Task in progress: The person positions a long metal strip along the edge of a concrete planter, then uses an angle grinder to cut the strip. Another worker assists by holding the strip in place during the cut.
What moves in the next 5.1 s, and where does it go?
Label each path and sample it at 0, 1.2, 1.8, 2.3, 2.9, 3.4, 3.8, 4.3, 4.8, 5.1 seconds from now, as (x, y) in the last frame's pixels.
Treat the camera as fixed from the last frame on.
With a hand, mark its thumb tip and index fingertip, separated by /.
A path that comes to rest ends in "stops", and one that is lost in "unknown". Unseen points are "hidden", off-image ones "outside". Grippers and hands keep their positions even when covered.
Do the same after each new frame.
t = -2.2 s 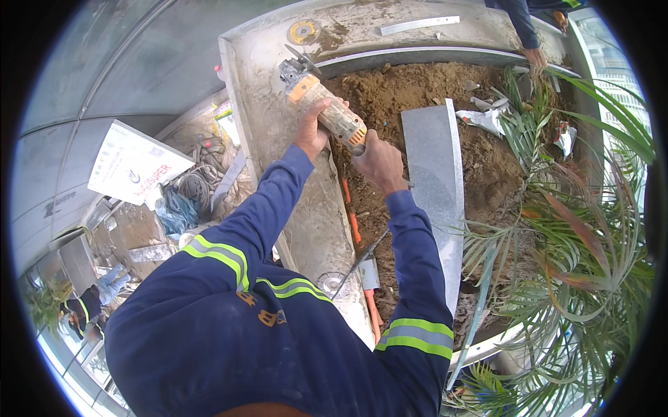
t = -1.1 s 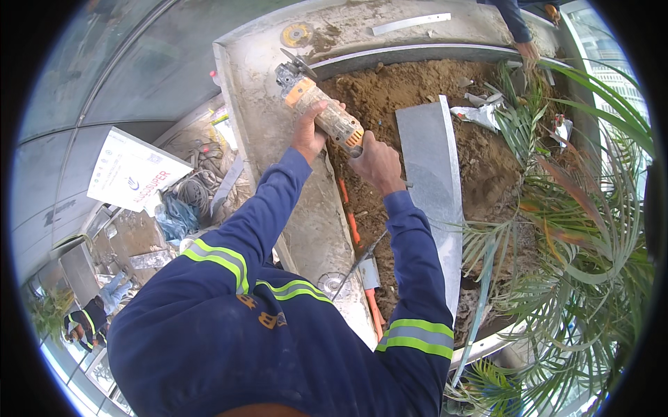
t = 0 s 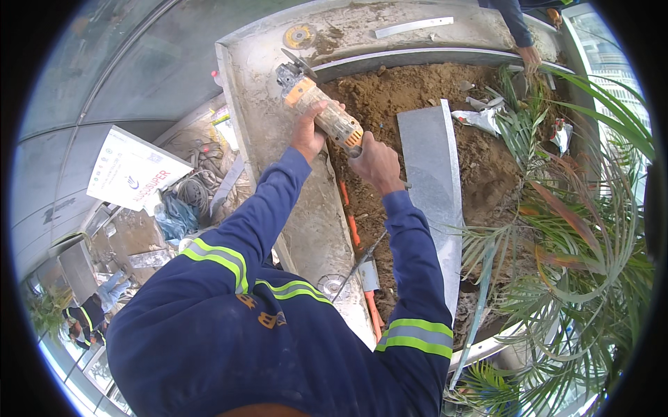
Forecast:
orange and grey angle grinder: (319, 105) (322, 111) (317, 102) (296, 124) (323, 108) (320, 108) (320, 108) (320, 108) (320, 113) (289, 150)
left hand: (322, 103)/(328, 98) (323, 108)/(331, 105) (318, 99)/(326, 96) (298, 122)/(306, 108) (324, 103)/(333, 99) (323, 105)/(331, 101) (323, 105)/(330, 100) (322, 105)/(328, 99) (322, 111)/(329, 105) (290, 154)/(304, 142)
right hand: (355, 155)/(367, 147) (357, 159)/(368, 153) (352, 149)/(363, 143) (338, 172)/(350, 163) (357, 156)/(368, 149) (356, 158)/(368, 150) (355, 157)/(367, 149) (355, 156)/(366, 148) (355, 168)/(368, 161) (311, 216)/(324, 198)

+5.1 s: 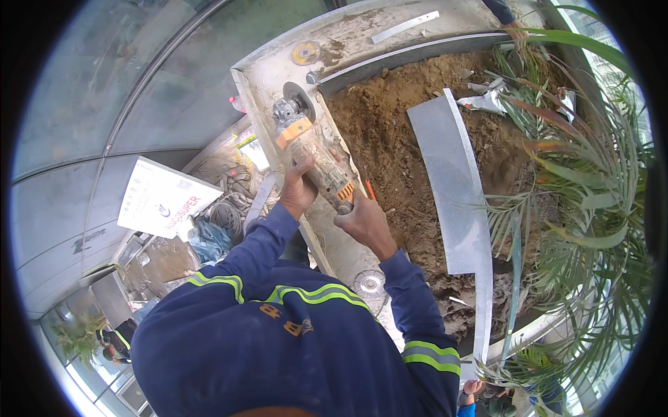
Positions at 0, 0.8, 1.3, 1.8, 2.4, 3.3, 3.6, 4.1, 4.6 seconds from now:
orange and grey angle grinder: (313, 154) (313, 135) (317, 132) (316, 129) (314, 128) stops
left hand: (315, 155)/(326, 145) (329, 140)/(320, 134) (333, 136)/(323, 129) (331, 133)/(320, 126) stops
right hand: (341, 213)/(352, 196) (324, 187)/(332, 189) (325, 181)/(332, 179) (318, 179)/(325, 176) (316, 179)/(323, 180) (313, 175)/(318, 179) (313, 175)/(320, 180) (315, 177)/(321, 175) (316, 177)/(321, 174)

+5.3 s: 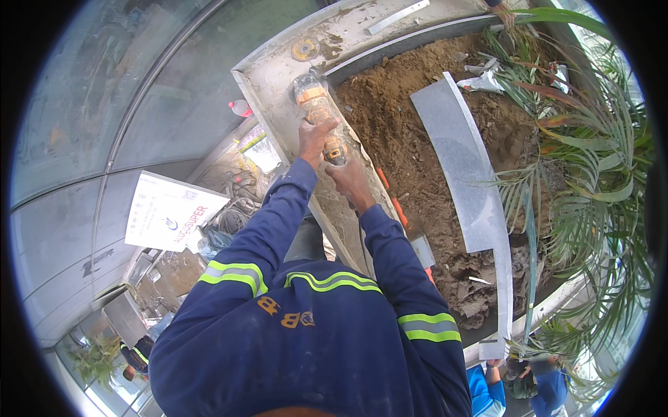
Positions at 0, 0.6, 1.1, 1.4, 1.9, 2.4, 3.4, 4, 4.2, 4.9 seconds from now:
orange and grey angle grinder: (320, 117) (321, 115) (316, 121) (324, 115) (335, 111) (338, 109) (339, 110) (338, 109) (338, 109) (324, 115)
left hand: (336, 120)/(326, 113) (338, 117)/(325, 112) (320, 111)/(321, 109) (325, 109)/(335, 106) (336, 102)/(340, 103) (339, 100)/(345, 102) (340, 102)/(346, 103) (340, 102)/(345, 103) (339, 102)/(345, 104) (324, 107)/(333, 107)
right hand: (328, 167)/(333, 163) (330, 165)/(335, 165) (342, 172)/(360, 163) (352, 164)/(369, 159) (365, 154)/(380, 149) (370, 150)/(385, 145) (370, 152)/(386, 147) (369, 152)/(384, 148) (368, 152)/(384, 147) (356, 160)/(372, 155)

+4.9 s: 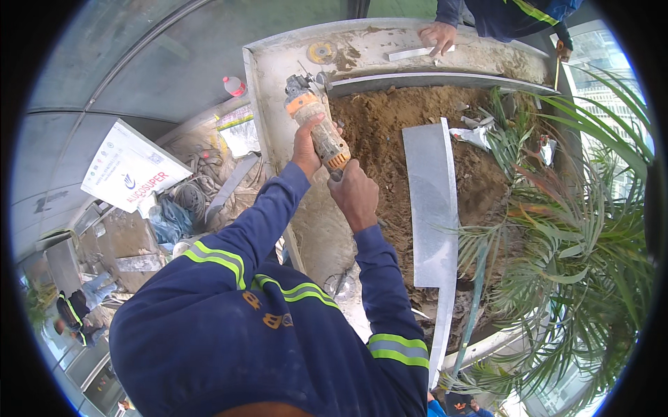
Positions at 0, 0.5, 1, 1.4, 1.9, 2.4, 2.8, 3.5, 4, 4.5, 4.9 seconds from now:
orange and grey angle grinder: (317, 123) (334, 121) (336, 123) (336, 123) (337, 125) (325, 112) (325, 117) (331, 121) (333, 122) (324, 116) (333, 122)
left hand: (321, 115)/(328, 117) (338, 113)/(341, 116) (339, 115)/(343, 118) (339, 115)/(343, 118) (341, 117)/(346, 121) (326, 102)/(330, 104) (326, 106)/(331, 109) (335, 113)/(338, 115) (337, 114)/(340, 117) (325, 104)/(330, 107) (335, 113)/(339, 115)
right hand: (334, 176)/(350, 175) (349, 168)/(366, 169) (354, 172)/(370, 170) (354, 173)/(370, 171) (355, 175)/(372, 174) (343, 162)/(357, 159) (343, 167)/(359, 164) (351, 170)/(365, 169) (352, 171)/(366, 171) (343, 162)/(359, 160) (352, 170)/(367, 168)

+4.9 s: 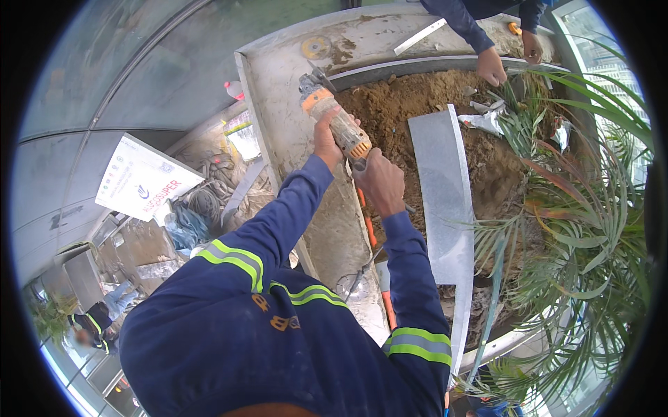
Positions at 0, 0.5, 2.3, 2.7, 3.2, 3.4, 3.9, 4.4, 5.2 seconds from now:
orange and grey angle grinder: (334, 118) (335, 118) (317, 128) (317, 124) stops
left hand: (335, 108)/(340, 111) (336, 109)/(342, 111) (334, 140)/(325, 131) (334, 135)/(327, 127) stops
right hand: (358, 166)/(373, 163) (358, 167)/(374, 163) (321, 179)/(331, 177) (320, 174)/(332, 171) stops

